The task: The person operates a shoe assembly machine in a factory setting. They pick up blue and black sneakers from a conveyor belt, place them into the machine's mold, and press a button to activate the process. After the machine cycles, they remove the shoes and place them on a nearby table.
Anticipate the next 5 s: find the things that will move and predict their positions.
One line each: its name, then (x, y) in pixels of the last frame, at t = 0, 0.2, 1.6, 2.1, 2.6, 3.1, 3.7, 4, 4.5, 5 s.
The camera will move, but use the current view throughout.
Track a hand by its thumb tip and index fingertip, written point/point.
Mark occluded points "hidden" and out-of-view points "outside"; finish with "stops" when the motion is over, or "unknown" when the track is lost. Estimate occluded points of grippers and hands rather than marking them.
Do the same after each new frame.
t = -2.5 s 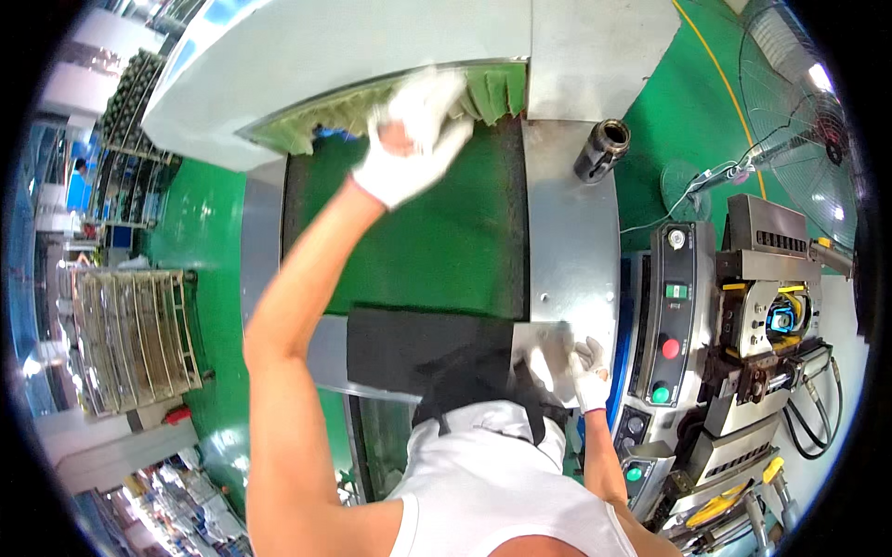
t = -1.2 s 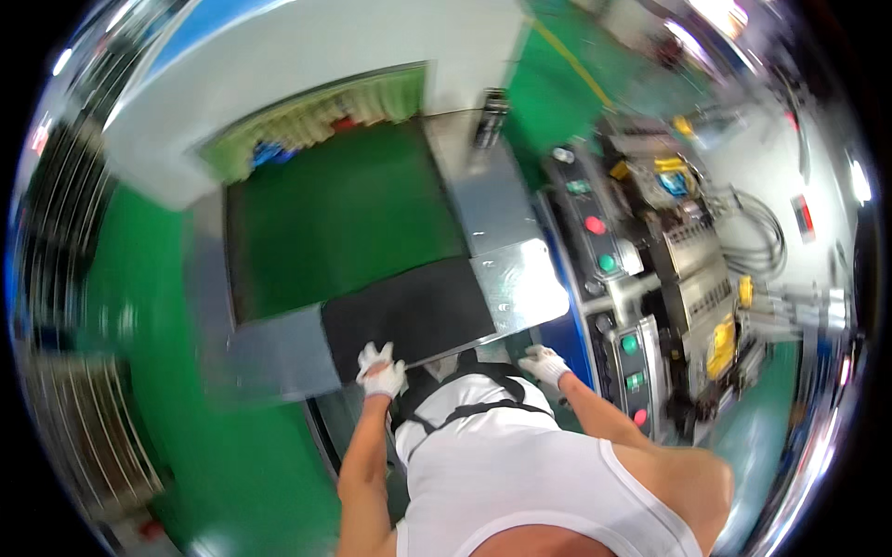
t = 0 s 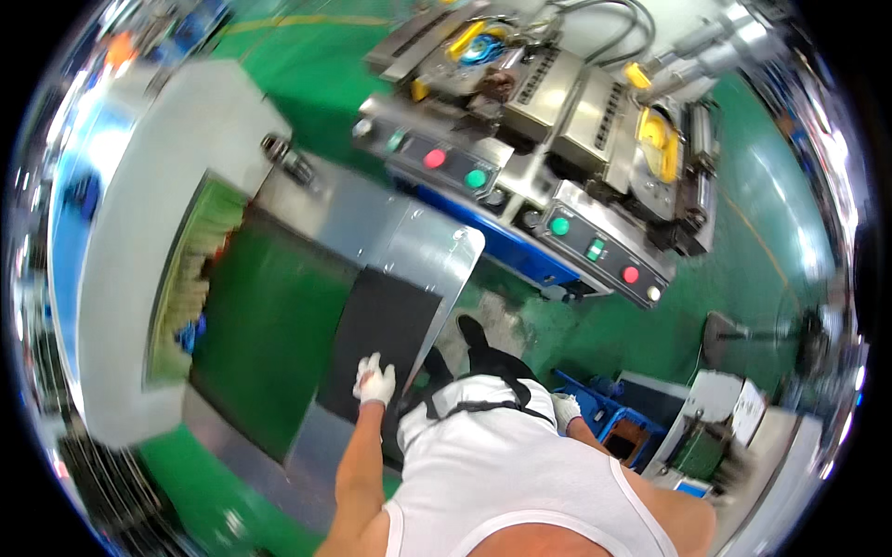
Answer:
black rectangular mat: (379, 344) (379, 344) (379, 344) (379, 344) (379, 344) (379, 344) (390, 322) (420, 276) (416, 290) (416, 294)
left hand: (391, 366)/(378, 351) (400, 372)/(385, 359) (529, 466)/(533, 466) (481, 460)/(485, 452) (495, 448)/(496, 448) (421, 469)/(416, 469) (394, 374)/(366, 354) (411, 331)/(388, 304) (411, 349)/(388, 321) (413, 351)/(389, 325)
right hand: (548, 394)/(547, 400) (562, 393)/(567, 389) (423, 304)/(423, 302) (411, 313)/(405, 297) (434, 329)/(428, 310) (468, 324)/(468, 301) (416, 318)/(405, 296) (450, 266)/(435, 249) (442, 269)/(428, 256) (444, 264)/(429, 255)

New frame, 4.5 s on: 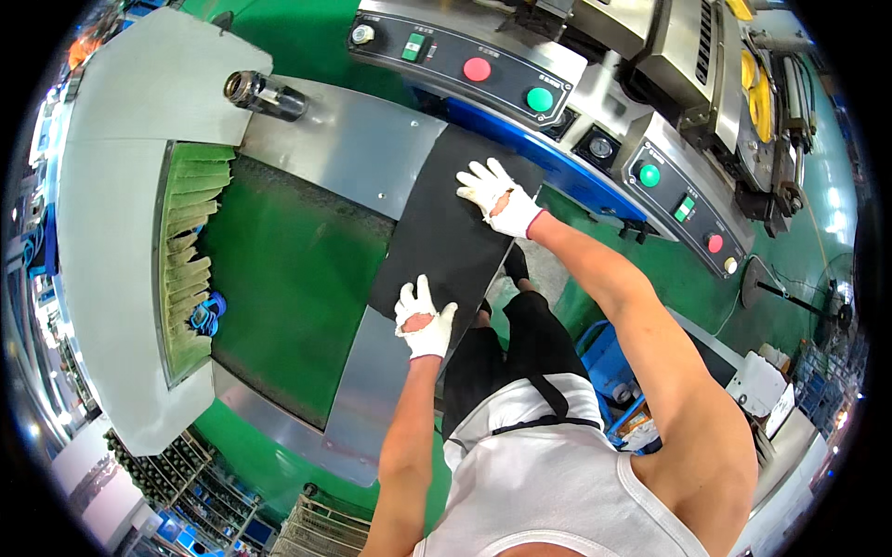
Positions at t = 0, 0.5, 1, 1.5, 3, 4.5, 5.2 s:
black rectangular mat: (452, 237) (452, 242) (439, 251) stops
left hand: (451, 308)/(421, 278) (453, 311)/(423, 282) (447, 348)/(439, 335) (477, 354)/(468, 350) (464, 351)/(456, 345) (462, 346)/(456, 344) (551, 407)/(553, 403)
right hand: (483, 208)/(463, 191) (485, 202)/(465, 191) (553, 307)/(561, 292) (586, 340)/(592, 337) (594, 357)/(594, 355) (605, 301)/(603, 311) (459, 265)/(460, 255)

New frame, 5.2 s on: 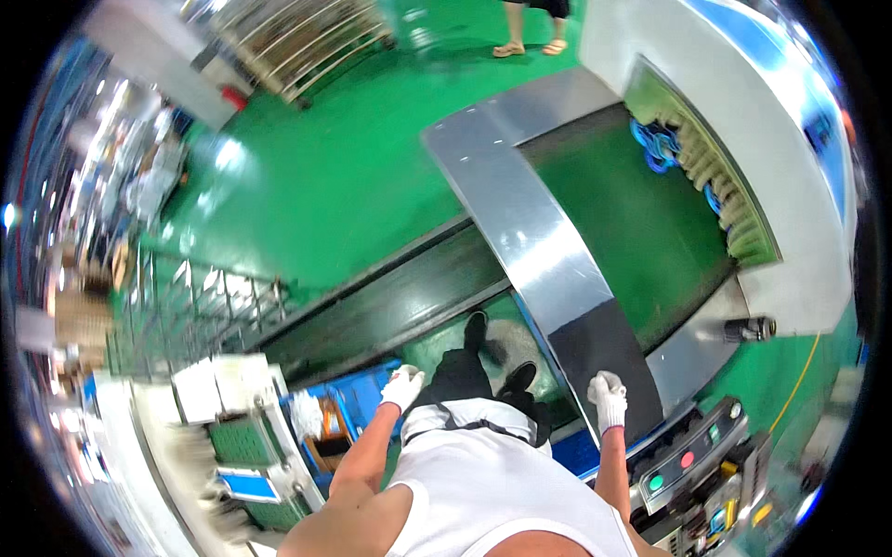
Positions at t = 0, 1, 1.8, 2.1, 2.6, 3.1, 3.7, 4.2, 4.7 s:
left hand: (422, 372)/(415, 370) (381, 412)/(379, 412) (306, 235)/(310, 243) (282, 243)/(287, 254) (286, 259)/(287, 268) (212, 231)/(218, 238) (190, 236)/(198, 243) (159, 260)/(165, 265) (149, 283)/(155, 286)
right hand: (596, 377)/(595, 376) (505, 290)/(529, 284) (400, 188)/(403, 191) (429, 176)/(437, 185) (303, 136)/(305, 139) (281, 163)/(285, 162) (186, 172)/(188, 173) (217, 173)/(221, 171) (142, 248)/(146, 247)

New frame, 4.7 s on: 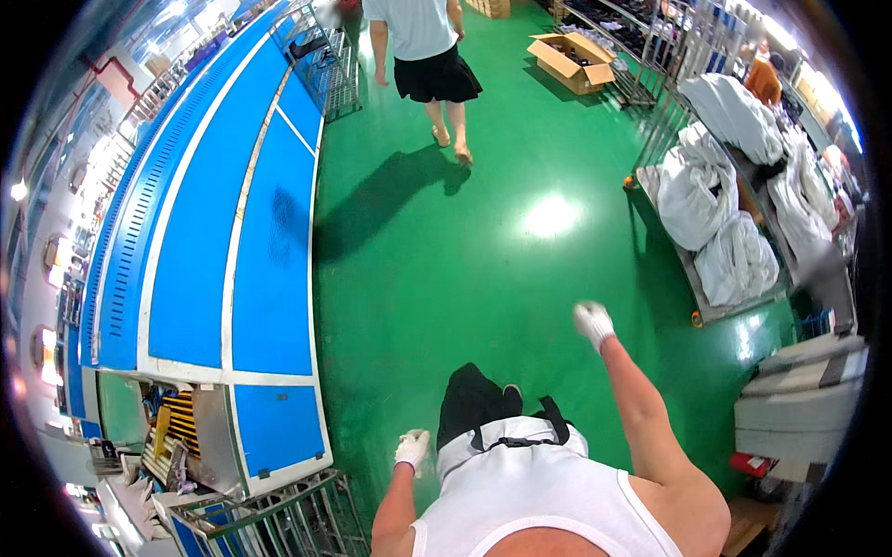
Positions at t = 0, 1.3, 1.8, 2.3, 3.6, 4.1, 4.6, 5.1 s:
left hand: (421, 440)/(417, 441) (366, 151)/(367, 161) (353, 107)/(354, 111) (369, 65)/(368, 75) (348, 31)/(348, 35) (332, 23)/(332, 27) (328, 16)/(327, 20) (303, 14)/(299, 18)
right hand: (560, 315)/(563, 313) (461, 75)/(468, 82) (459, 103)/(464, 114) (429, 41)/(430, 42) (392, 4)/(394, 8) (385, 10)/(388, 12) (376, 7)/(377, 8) outside

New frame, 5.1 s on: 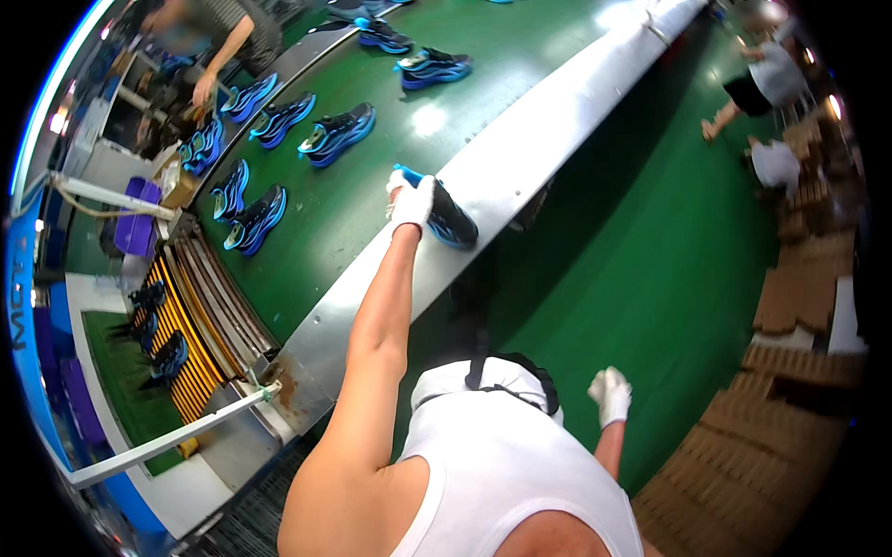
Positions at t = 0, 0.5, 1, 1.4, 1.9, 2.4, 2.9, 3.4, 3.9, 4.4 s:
black and blue sneaker: (443, 213) (443, 205) (411, 249) (428, 267) (428, 227) (418, 206) (426, 213) (426, 213) hidden hidden
left hand: (432, 180)/(409, 175) (434, 243)/(434, 232) (379, 317)/(366, 293) (396, 306)/(364, 306) (407, 253)/(404, 255) (426, 210)/(439, 218) (429, 310)/(426, 314) (485, 513)/(486, 509) (434, 532)/(440, 526) (470, 532)/(478, 528)
right hand: (609, 370)/(607, 369) (511, 216)/(509, 196) (447, 232)/(410, 195) (460, 249)/(417, 217) (456, 201)/(446, 183) (522, 203)/(524, 202) (480, 233)/(481, 222) (482, 314)/(485, 304) (382, 421)/(379, 413) (320, 525)/(318, 521)

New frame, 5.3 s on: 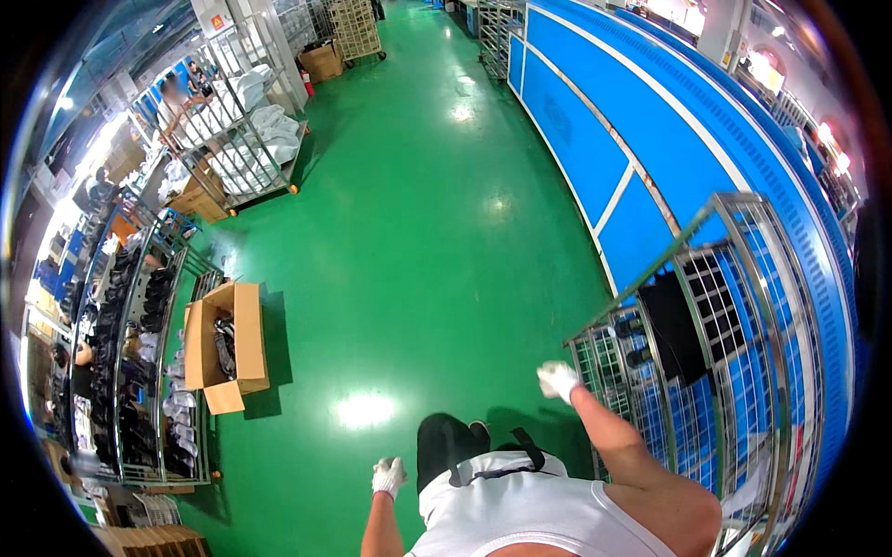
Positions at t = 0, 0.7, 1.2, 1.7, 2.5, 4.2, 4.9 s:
left hand: (394, 466)/(392, 467) (336, 254)/(335, 262) (365, 205)/(361, 218) (365, 122)/(363, 131) (388, 85)/(384, 90) (421, 27)/(420, 29) (445, 23)/(442, 27)
right hand: (530, 383)/(536, 381) (525, 332)/(521, 335) (470, 136)/(475, 142) (471, 138)/(470, 140) (445, 49)/(449, 54) (458, 32)/(459, 36) (473, 26)/(473, 29)

